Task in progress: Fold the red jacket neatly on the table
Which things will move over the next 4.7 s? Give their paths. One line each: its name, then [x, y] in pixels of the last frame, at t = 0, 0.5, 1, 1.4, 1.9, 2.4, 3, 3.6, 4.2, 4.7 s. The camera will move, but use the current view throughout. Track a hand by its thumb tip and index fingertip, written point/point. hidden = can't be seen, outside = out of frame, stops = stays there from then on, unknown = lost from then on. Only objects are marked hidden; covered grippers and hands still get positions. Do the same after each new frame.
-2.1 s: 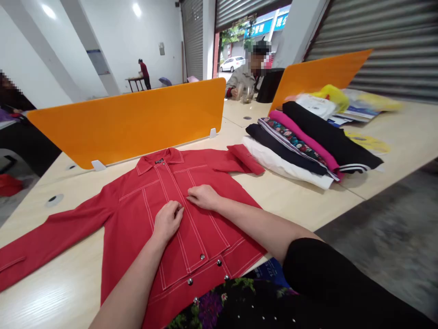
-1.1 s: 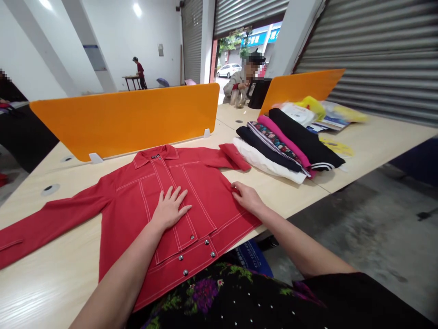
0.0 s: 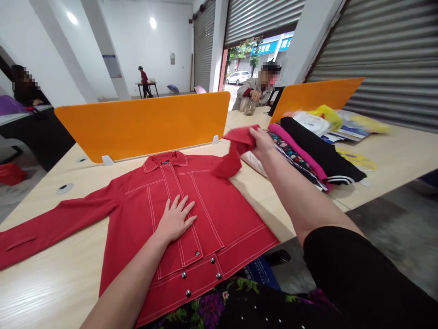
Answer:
red jacket: [181, 222] [179, 221] [180, 219] [181, 220] [180, 220] [179, 215] [179, 213] [179, 214] [179, 215] [174, 215]
left hand: [195, 217]/[194, 203] [195, 217]/[194, 204] [140, 193]/[128, 195] [140, 190]/[144, 196] [138, 202]/[138, 198] [154, 200]/[150, 189] [154, 199]/[149, 188] [153, 201]/[152, 190] [156, 202]/[151, 194] [66, 225]/[56, 223]
right hand: [246, 130]/[245, 132] [197, 181]/[195, 176] [213, 172]/[208, 171] [217, 181]/[208, 173] [222, 180]/[210, 178] [191, 167]/[191, 160] [203, 162]/[199, 160] [194, 167]/[201, 160] [170, 205]/[164, 194] [170, 203]/[165, 195]

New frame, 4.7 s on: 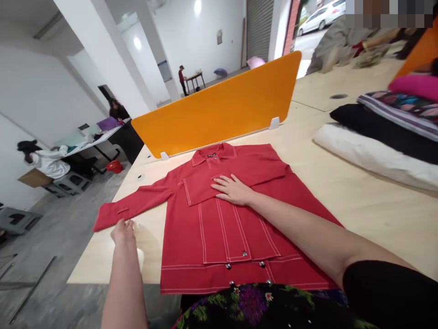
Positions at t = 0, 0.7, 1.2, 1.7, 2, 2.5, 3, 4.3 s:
left hand: [141, 204]/[137, 202] [204, 176]/[200, 178] [190, 188]/[184, 181] [212, 197]/[214, 187] [212, 195]/[217, 188] [189, 191]/[192, 187] [188, 191]/[191, 187] [183, 173]/[180, 170]
right hand: [216, 196]/[210, 187] [234, 162]/[226, 159] [236, 163]/[246, 150] [218, 191]/[210, 180] [219, 189]/[222, 186] [253, 170]/[249, 166] [254, 163]/[257, 158] [237, 170]/[238, 162]

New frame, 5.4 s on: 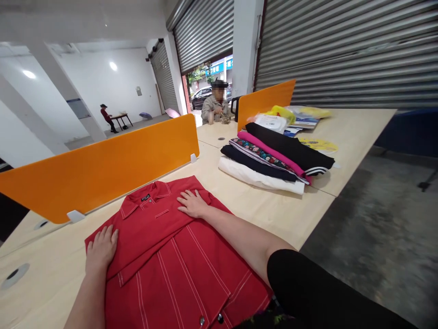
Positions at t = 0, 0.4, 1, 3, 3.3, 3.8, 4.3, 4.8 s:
red jacket: [170, 258] [172, 256] [170, 264] [155, 246] [168, 243] [171, 239] [175, 253] [177, 251]
left hand: [115, 234]/[114, 227] [117, 234]/[109, 227] [117, 273]/[120, 256] [56, 267]/[64, 268] [85, 260]/[89, 267] [89, 263]/[86, 266] [85, 274]/[85, 271] [154, 242]/[150, 230]
right hand: [178, 209]/[177, 200] [178, 209]/[177, 200] [181, 222]/[177, 210] [196, 185]/[198, 188] [198, 194]/[201, 198] [199, 194]/[202, 195] [207, 200]/[209, 200] [159, 241]/[153, 231]

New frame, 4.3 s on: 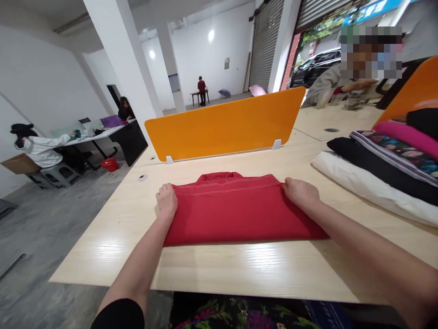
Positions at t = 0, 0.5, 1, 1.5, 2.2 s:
left hand: [175, 190]/[174, 188] [218, 194]/[216, 186] [215, 193]/[214, 186] [199, 190]/[193, 183] [186, 188]/[181, 187]
right hand: [282, 184]/[283, 186] [222, 196]/[218, 188] [222, 203]/[215, 191] [219, 208]/[216, 191] [225, 198]/[222, 188]

